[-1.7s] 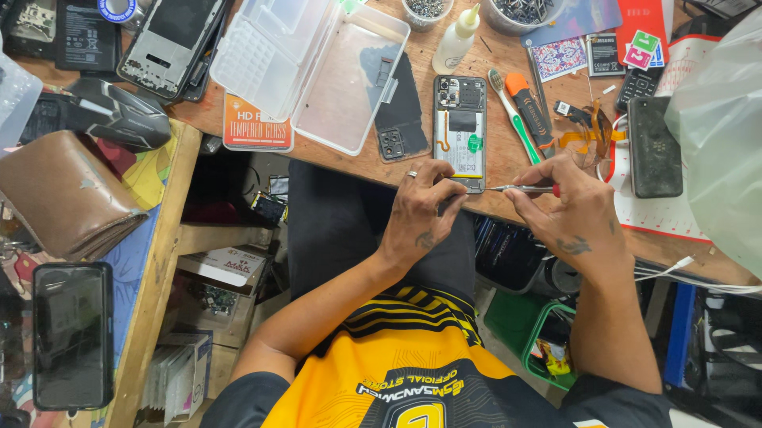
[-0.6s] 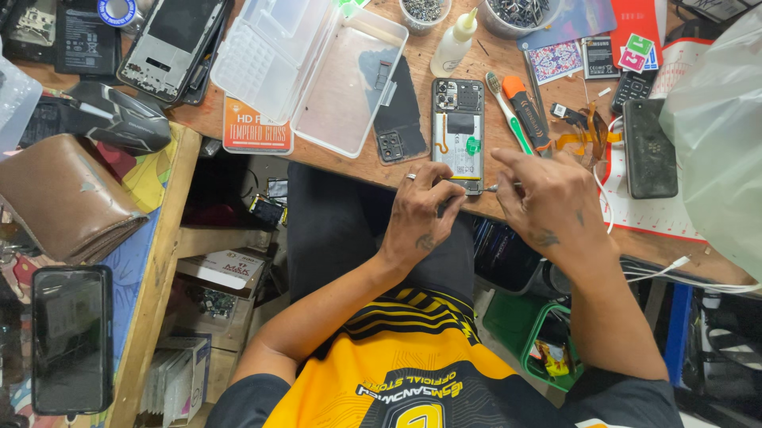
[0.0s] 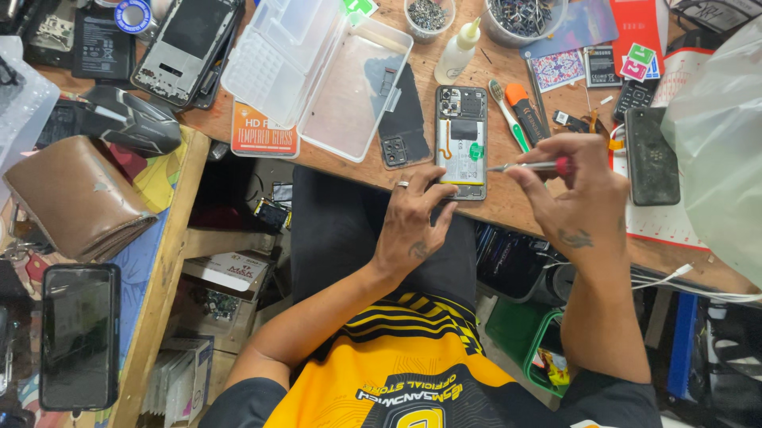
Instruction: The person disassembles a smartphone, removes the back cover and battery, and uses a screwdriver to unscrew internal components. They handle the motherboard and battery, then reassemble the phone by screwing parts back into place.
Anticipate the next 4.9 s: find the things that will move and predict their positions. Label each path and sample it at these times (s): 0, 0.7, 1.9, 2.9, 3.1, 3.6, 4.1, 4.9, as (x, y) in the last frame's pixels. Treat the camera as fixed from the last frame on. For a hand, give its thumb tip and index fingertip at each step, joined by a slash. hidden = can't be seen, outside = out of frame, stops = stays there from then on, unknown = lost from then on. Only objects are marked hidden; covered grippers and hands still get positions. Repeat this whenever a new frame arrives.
small screwdriver with red cap: (532, 166) (425, 67) (506, 86) (498, 118) (500, 118) (497, 121) (496, 123) hidden
left hand: (453, 207)/(452, 190) (450, 201)/(445, 188) (447, 191)/(449, 169) (451, 194)/(453, 176) stops
right hand: (513, 167)/(550, 147) (420, 71)/(439, 53) (482, 83)/(511, 72) (488, 112)/(511, 105) (488, 114)/(512, 106) (486, 122)/(511, 110) (485, 125)/(510, 113) (442, 95)/(452, 72)

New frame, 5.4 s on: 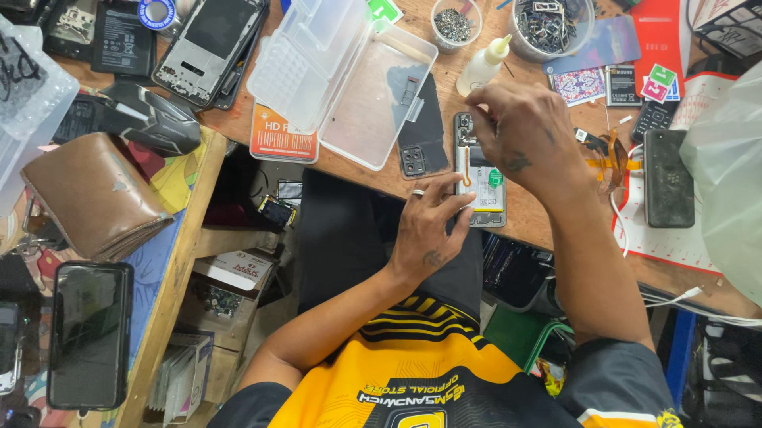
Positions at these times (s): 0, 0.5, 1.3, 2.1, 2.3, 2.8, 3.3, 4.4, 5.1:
small screwdriver with red cap: hidden hidden (463, 86) (421, 46) (472, 81) (528, 149) (528, 151) hidden hidden
right hand: (464, 110)/(474, 101) (468, 109)/(482, 102) (442, 87)/(459, 81) (410, 48)/(427, 38) (462, 86)/(485, 78) (527, 151)/(549, 149) (526, 151)/(547, 149) (496, 120)/(514, 99) (489, 114)/(498, 103)

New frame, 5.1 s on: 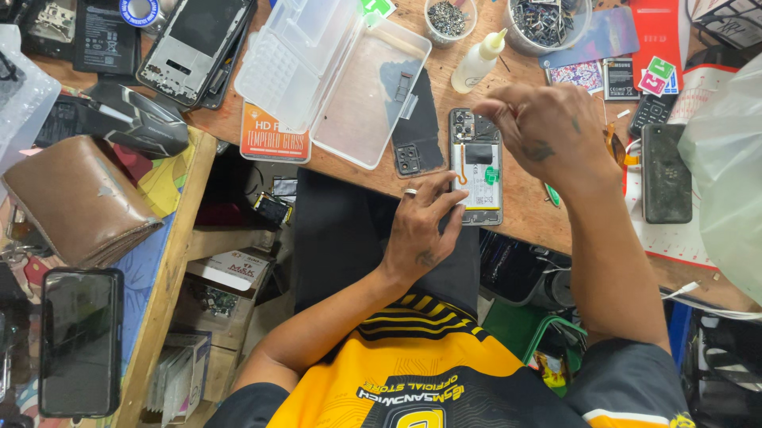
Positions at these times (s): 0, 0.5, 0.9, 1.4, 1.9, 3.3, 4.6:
small screwdriver with red cap: hidden hidden (502, 111) (432, 72) (458, 86) (512, 135) hidden
right hand: (485, 110)/(494, 97) (485, 113)/(491, 96) (479, 114)/(501, 106) (414, 72)/(431, 62) (450, 85)/(474, 78) (500, 138)/(518, 135) (456, 97)/(467, 82)

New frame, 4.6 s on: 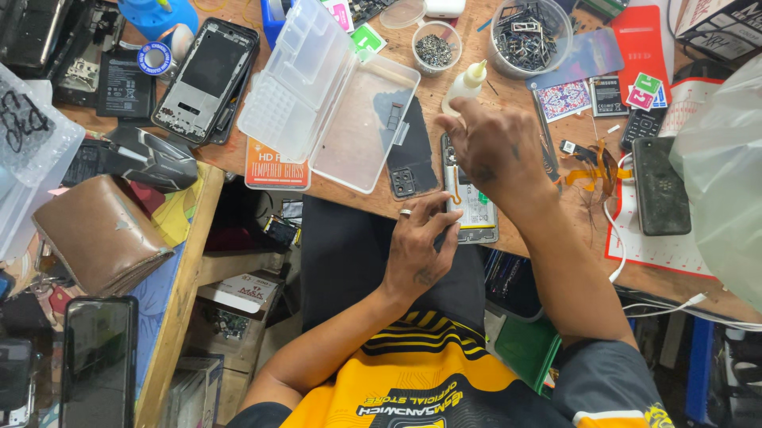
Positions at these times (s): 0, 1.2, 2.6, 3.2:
small screwdriver with red cap: hidden (409, 83) (495, 150) (491, 148)
right hand: (444, 120)/(454, 105) (399, 86)/(413, 79) (486, 156)/(501, 154) (483, 153)/(497, 153)

